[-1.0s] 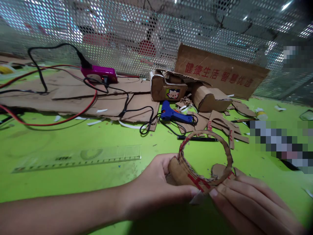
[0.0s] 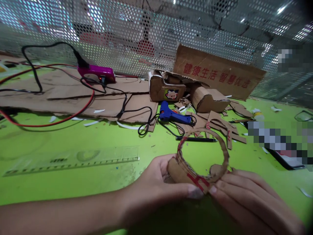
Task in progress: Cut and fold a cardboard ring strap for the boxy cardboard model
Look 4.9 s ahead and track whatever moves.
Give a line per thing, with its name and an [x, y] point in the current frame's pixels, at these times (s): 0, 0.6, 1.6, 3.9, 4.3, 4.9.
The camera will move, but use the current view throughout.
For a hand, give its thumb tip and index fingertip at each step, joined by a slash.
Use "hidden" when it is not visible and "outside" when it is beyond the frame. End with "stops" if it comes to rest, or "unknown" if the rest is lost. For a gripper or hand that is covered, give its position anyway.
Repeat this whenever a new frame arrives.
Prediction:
cardboard ring with tabs: [198, 164] [187, 151] [186, 153] [197, 166] [195, 164] [199, 172]
small metal knife blade: hidden [208, 153] [202, 148] hidden hidden hidden
left hand: [207, 192]/[201, 177] [197, 163]/[192, 167] [195, 157]/[187, 160] [201, 181]/[197, 184] [198, 177]/[196, 179] [202, 184]/[197, 184]

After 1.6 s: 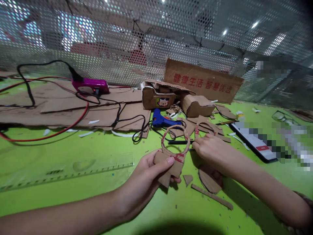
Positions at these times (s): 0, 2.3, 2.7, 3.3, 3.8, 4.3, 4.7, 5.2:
cardboard ring with tabs: [174, 154] [183, 164] [181, 163] [184, 169] [184, 168] [178, 159] [181, 161] [182, 163]
small metal knife blade: [192, 149] hidden hidden hidden hidden [194, 172] stops
left hand: [181, 157]/[175, 160] [185, 176]/[184, 180] [183, 173]/[183, 176] [185, 178]/[183, 179] [185, 180]/[182, 182] [182, 170]/[179, 172] [187, 175]/[182, 175] [186, 174]/[185, 185]

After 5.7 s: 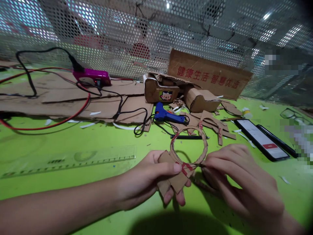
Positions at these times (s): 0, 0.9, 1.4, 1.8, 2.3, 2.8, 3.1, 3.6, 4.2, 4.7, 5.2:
cardboard ring with tabs: [184, 159] [182, 161] [182, 161] [182, 160] [182, 161] [182, 161] [184, 158] [179, 152] [173, 151] [172, 152] [175, 154]
small metal knife blade: [197, 165] [197, 171] [197, 171] [196, 171] [195, 172] [197, 173] [200, 168] [193, 166] [186, 164] [182, 163] [198, 152]
left hand: [190, 168]/[187, 179] [190, 174]/[186, 185] [191, 174]/[187, 186] [190, 174]/[187, 187] [192, 174]/[188, 188] [191, 173]/[185, 187] [192, 174]/[183, 163] [186, 165]/[177, 158] [179, 162]/[169, 169] [173, 163]/[167, 169] [173, 164]/[168, 173]
right hand: [210, 164]/[203, 169] [207, 166]/[203, 171] [208, 167]/[203, 172] [206, 166]/[203, 172] [206, 166]/[200, 172] [209, 165]/[203, 174] [211, 163]/[207, 166] [213, 165]/[203, 166] [209, 178]/[190, 169] [197, 176]/[185, 170] [211, 164]/[203, 160]

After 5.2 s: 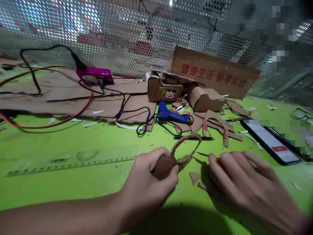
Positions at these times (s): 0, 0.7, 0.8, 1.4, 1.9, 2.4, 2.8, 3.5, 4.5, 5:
cardboard ring with tabs: [179, 156] [187, 155] [189, 157] [190, 157] [190, 159] [191, 160] [192, 160] [193, 162] stops
small metal knife blade: [203, 154] [202, 178] [203, 179] [202, 180] [202, 180] [201, 181] [201, 184] [200, 186] hidden hidden
left hand: [177, 167]/[172, 176] [196, 180]/[185, 171] [196, 182]/[184, 169] [195, 182]/[185, 166] [197, 184]/[187, 168] [197, 187]/[188, 171] [198, 187]/[187, 170] [198, 190]/[188, 172] [196, 196]/[183, 163] [196, 196]/[182, 164]
right hand: [218, 168]/[208, 163] [217, 172]/[209, 177] [218, 171]/[211, 178] [216, 175]/[211, 179] [213, 172]/[208, 181] [210, 173]/[207, 182] [209, 174]/[201, 182] [205, 179]/[200, 183] [201, 176]/[198, 186] [199, 176]/[194, 183]

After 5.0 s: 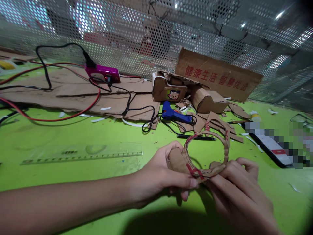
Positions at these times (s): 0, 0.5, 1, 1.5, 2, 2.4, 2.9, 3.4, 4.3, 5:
cardboard ring with tabs: [200, 160] [200, 159] [194, 150] [191, 145] [221, 157] [223, 168] [206, 169] [207, 204] [191, 170] [189, 172]
small metal knife blade: hidden hidden [203, 169] [227, 148] [262, 173] stops
left hand: [201, 189]/[187, 160] [203, 187]/[189, 160] [206, 172]/[185, 155] [190, 156]/[184, 154] [196, 167]/[195, 173] [195, 174]/[190, 186] [197, 156]/[191, 164] [205, 177]/[191, 181] [203, 173]/[202, 153] [204, 179]/[216, 169]
right hand: [204, 172]/[198, 178] [205, 172]/[203, 182] [207, 167]/[201, 171] [233, 143]/[225, 138] [261, 155]/[243, 158] [226, 166]/[227, 139] [210, 163]/[206, 153] [226, 184]/[214, 165] [197, 176]/[204, 164] [196, 175]/[192, 168]

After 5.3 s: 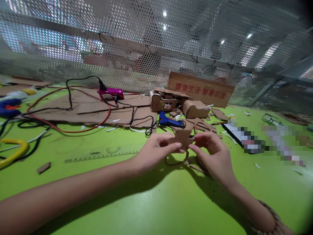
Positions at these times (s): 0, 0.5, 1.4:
cardboard ring with tabs: [179, 146] [181, 149] [181, 172]
left hand: [184, 146]/[186, 150] [184, 150]/[172, 150] [186, 159]/[179, 154]
right hand: [188, 146]/[190, 141] [188, 149]/[188, 146] [193, 164]/[184, 153]

